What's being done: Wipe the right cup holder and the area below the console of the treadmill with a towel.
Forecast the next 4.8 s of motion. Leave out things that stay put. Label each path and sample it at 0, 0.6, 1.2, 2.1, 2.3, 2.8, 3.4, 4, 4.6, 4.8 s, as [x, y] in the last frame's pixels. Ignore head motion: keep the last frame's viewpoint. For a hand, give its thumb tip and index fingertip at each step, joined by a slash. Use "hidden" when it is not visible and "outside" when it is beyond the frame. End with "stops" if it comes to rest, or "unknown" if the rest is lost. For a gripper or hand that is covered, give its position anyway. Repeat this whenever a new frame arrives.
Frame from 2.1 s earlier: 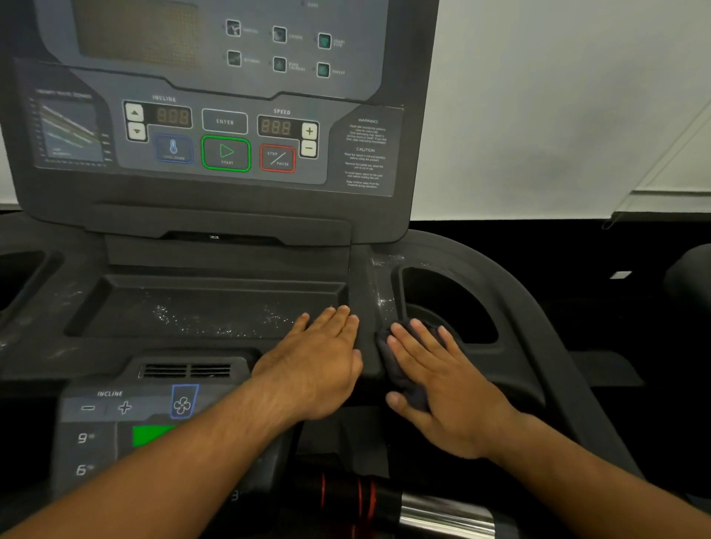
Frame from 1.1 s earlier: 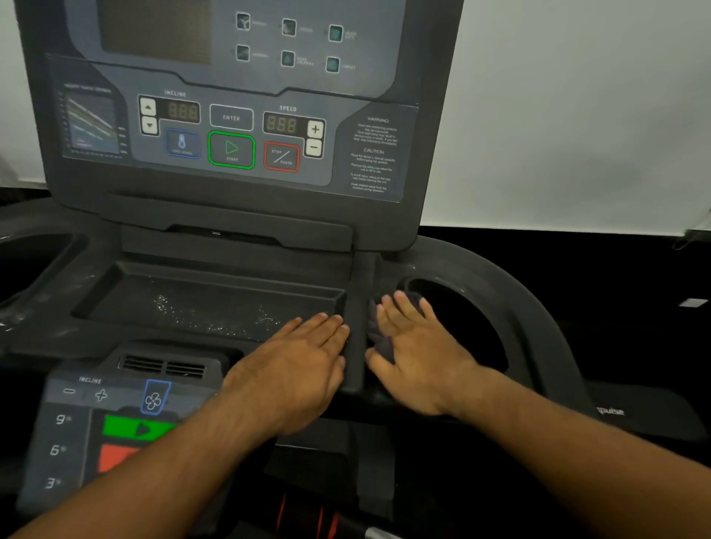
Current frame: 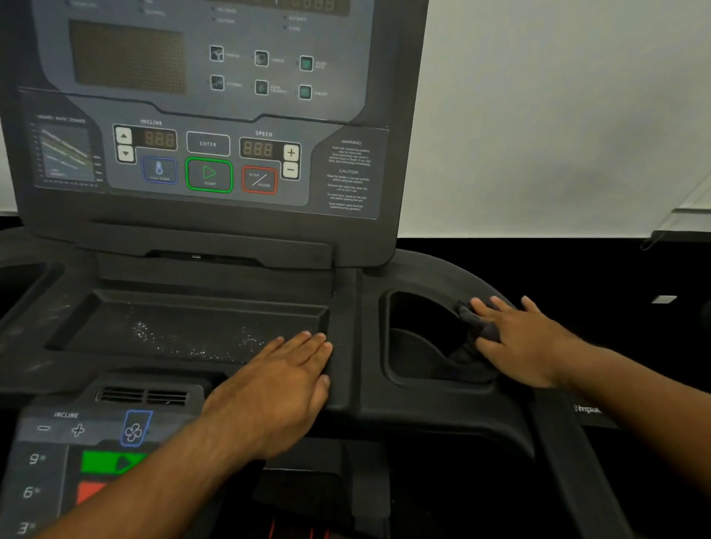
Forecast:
dark gray towel: [480, 331] [386, 285] [475, 344] [329, 346] [334, 310] [344, 287] [338, 292] [280, 352] [214, 338] [197, 337]
left hand: [332, 370]/[335, 328] [337, 368]/[338, 325] [329, 371]/[335, 326] [247, 345]/[259, 301] [243, 349]/[259, 302] [229, 344]/[253, 293] [250, 336]/[261, 293] [196, 323]/[215, 284] [108, 284]/[140, 259] [105, 280]/[140, 255]
right hand: [473, 334]/[459, 308] [392, 303]/[376, 264] [476, 348]/[473, 310] [315, 383]/[320, 339] [325, 332]/[332, 300] [340, 298]/[336, 275] [343, 303]/[333, 291] [274, 374]/[267, 347] [211, 355]/[206, 340] [201, 357]/[193, 340]

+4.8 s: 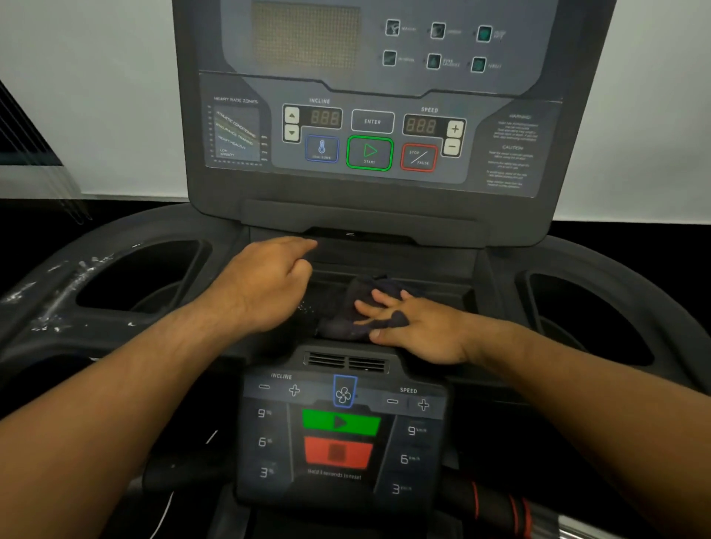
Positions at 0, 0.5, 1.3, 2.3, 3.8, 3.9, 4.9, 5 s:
dark gray towel: [358, 311] [358, 307] [434, 320] [266, 301] [218, 319] [214, 316] [230, 281] [236, 269]
left hand: [298, 254]/[314, 231] [254, 244]/[275, 222] [285, 254]/[306, 234] [244, 267]/[260, 252] [263, 295]/[246, 263] [268, 305]/[250, 269] [262, 266]/[242, 230] [271, 253]/[251, 222]
right hand: [369, 330]/[349, 314] [360, 328]/[341, 320] [451, 348]/[425, 327] [285, 315]/[265, 277] [364, 313]/[361, 286] [365, 314]/[361, 286] [364, 311]/[356, 294] [364, 312]/[356, 294]

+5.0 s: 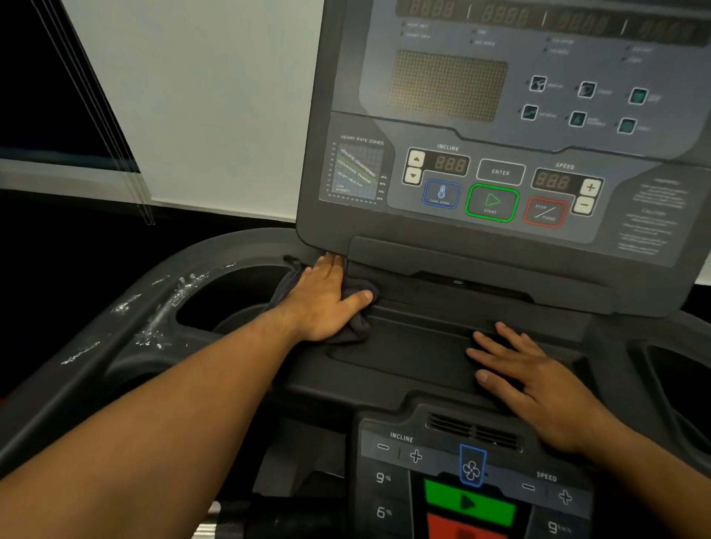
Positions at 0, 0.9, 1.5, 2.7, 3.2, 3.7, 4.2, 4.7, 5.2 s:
dark gray towel: [328, 302] [317, 319] [328, 313] [216, 352] [144, 299] [144, 303] [187, 258] [258, 240] [195, 281]
left hand: [369, 291]/[344, 255] [355, 298]/[328, 270] [364, 328]/[332, 281] [211, 375]/[223, 319] [155, 307]/[129, 273] [150, 312]/[119, 279] [200, 263]/[165, 241] [266, 244]/[243, 221] [175, 295]/[202, 264]
right hand: [483, 373]/[461, 347] [480, 375]/[460, 344] [482, 372]/[459, 342] [344, 349]/[353, 331] [318, 344]/[339, 319] [303, 323]/[331, 312] [277, 338]/[300, 291] [265, 346]/[292, 293] [263, 347]/[289, 295]

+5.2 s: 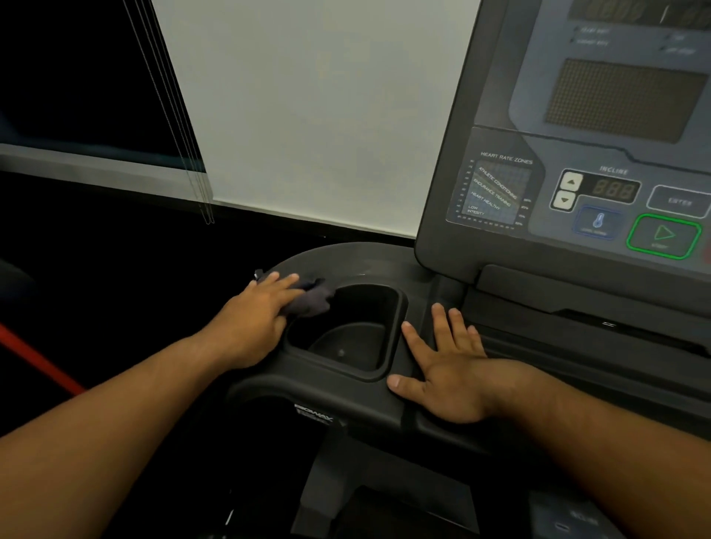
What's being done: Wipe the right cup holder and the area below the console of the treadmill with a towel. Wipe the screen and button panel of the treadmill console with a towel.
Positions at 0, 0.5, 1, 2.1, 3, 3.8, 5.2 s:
dark gray towel: [300, 298] [399, 287] [339, 282] [343, 260] [302, 368] [647, 443] outside
left hand: [282, 312]/[306, 280] [398, 289]/[409, 268] [337, 290]/[332, 262] [336, 273]/[337, 247] [298, 377]/[295, 379] [644, 438]/[602, 388] outside
right hand: [386, 381]/[402, 321] [386, 376]/[401, 322] [387, 376]/[400, 321] [388, 376]/[401, 321] [407, 392]/[405, 336] [668, 338]/[689, 396] outside

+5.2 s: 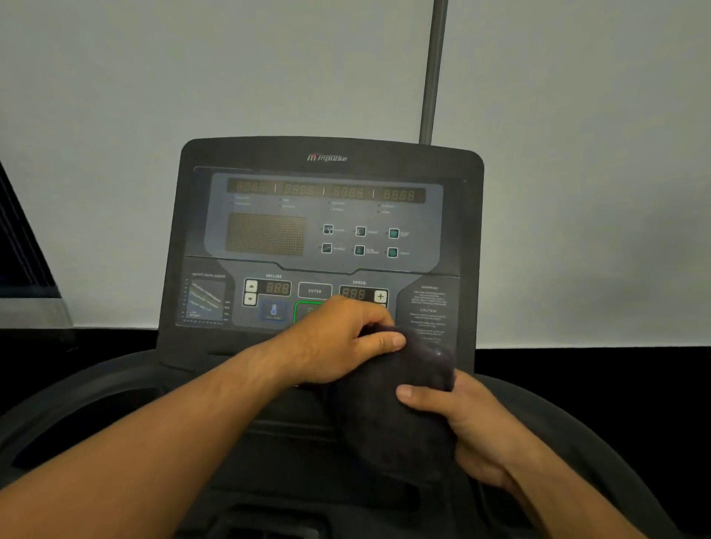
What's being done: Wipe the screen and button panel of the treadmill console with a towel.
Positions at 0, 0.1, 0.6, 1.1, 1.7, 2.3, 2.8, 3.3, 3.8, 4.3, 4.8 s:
dark gray towel: [393, 406] [395, 403] [468, 237] [429, 214] [414, 193] [414, 210] [379, 328] [378, 174] [336, 245] [309, 293] [287, 172]
left hand: [403, 336]/[393, 346] [408, 335]/[401, 342] [306, 293]/[293, 269] [291, 168]/[284, 146] [285, 164]/[284, 146] [291, 169]/[284, 150] [293, 170]/[284, 152] [288, 169]/[285, 152] [282, 165]/[285, 148] [268, 166]/[279, 156] [194, 198]/[195, 176]
right hand: [394, 401]/[384, 368] [391, 397]/[382, 376] [473, 202]/[464, 198] [381, 213]/[406, 188] [375, 207]/[384, 174] [380, 226]/[389, 189] [350, 370]/[338, 327] [339, 182]/[350, 149] [325, 282]/[306, 242] [281, 339]/[271, 294] [251, 190]/[261, 151]

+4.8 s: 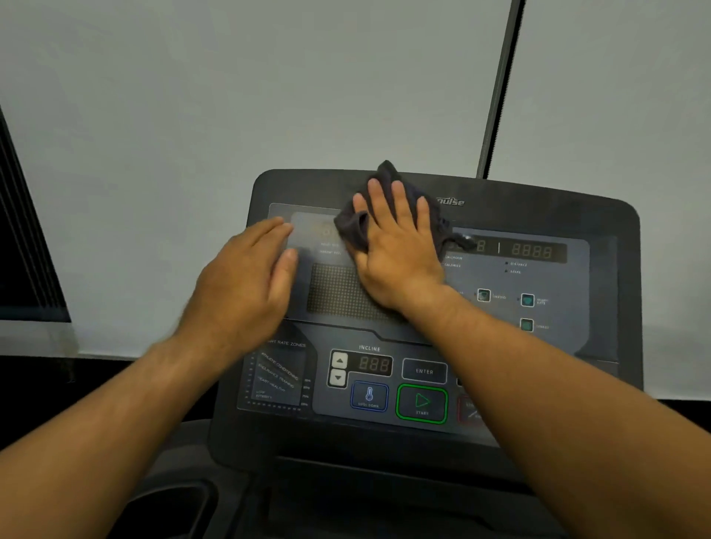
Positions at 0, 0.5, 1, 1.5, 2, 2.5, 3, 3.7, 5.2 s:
dark gray towel: [391, 216] [389, 241] [381, 241] [286, 238] [377, 249] [358, 229] [336, 240] [436, 298] [472, 400]
left hand: [290, 251]/[286, 219] [395, 219]/[381, 203] [448, 228]/[409, 181] [342, 217]/[285, 183] [425, 272]/[425, 227] [410, 224]/[399, 180] [372, 259]/[369, 220] [475, 328]/[479, 285] [513, 449]/[508, 387]
right hand: [345, 236]/[358, 188] [440, 219]/[414, 177] [467, 172]/[473, 180] [453, 185]/[471, 181] [459, 182]/[472, 186] [482, 175]/[473, 192] [492, 167]/[472, 187] [487, 177]/[469, 175] [461, 198]/[480, 177]

